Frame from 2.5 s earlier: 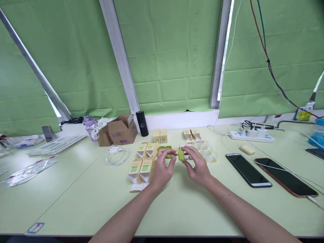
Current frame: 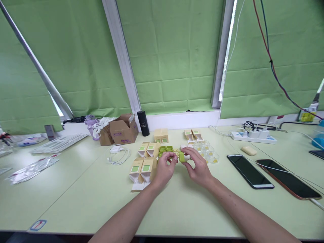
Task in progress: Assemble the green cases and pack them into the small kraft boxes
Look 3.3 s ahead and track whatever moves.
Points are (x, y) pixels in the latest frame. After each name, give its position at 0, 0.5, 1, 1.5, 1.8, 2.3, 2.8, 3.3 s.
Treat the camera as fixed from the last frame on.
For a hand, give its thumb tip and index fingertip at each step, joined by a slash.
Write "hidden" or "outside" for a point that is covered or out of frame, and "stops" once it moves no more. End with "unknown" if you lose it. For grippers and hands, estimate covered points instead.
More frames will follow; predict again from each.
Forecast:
left hand: (177, 157)/(177, 159) (177, 156)/(177, 159) (177, 156)/(176, 160) (176, 156)/(176, 160) (176, 156)/(176, 159) (174, 155)/(174, 153) (180, 164)/(180, 151) (178, 161)/(179, 151)

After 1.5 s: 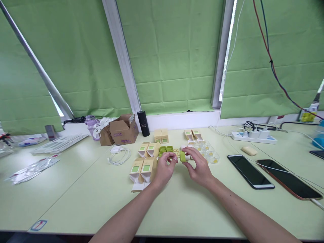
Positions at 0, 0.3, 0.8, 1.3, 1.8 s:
left hand: (177, 156)/(176, 160) (177, 156)/(176, 159) (174, 155)/(174, 153) (180, 164)/(180, 151) (178, 161)/(179, 151)

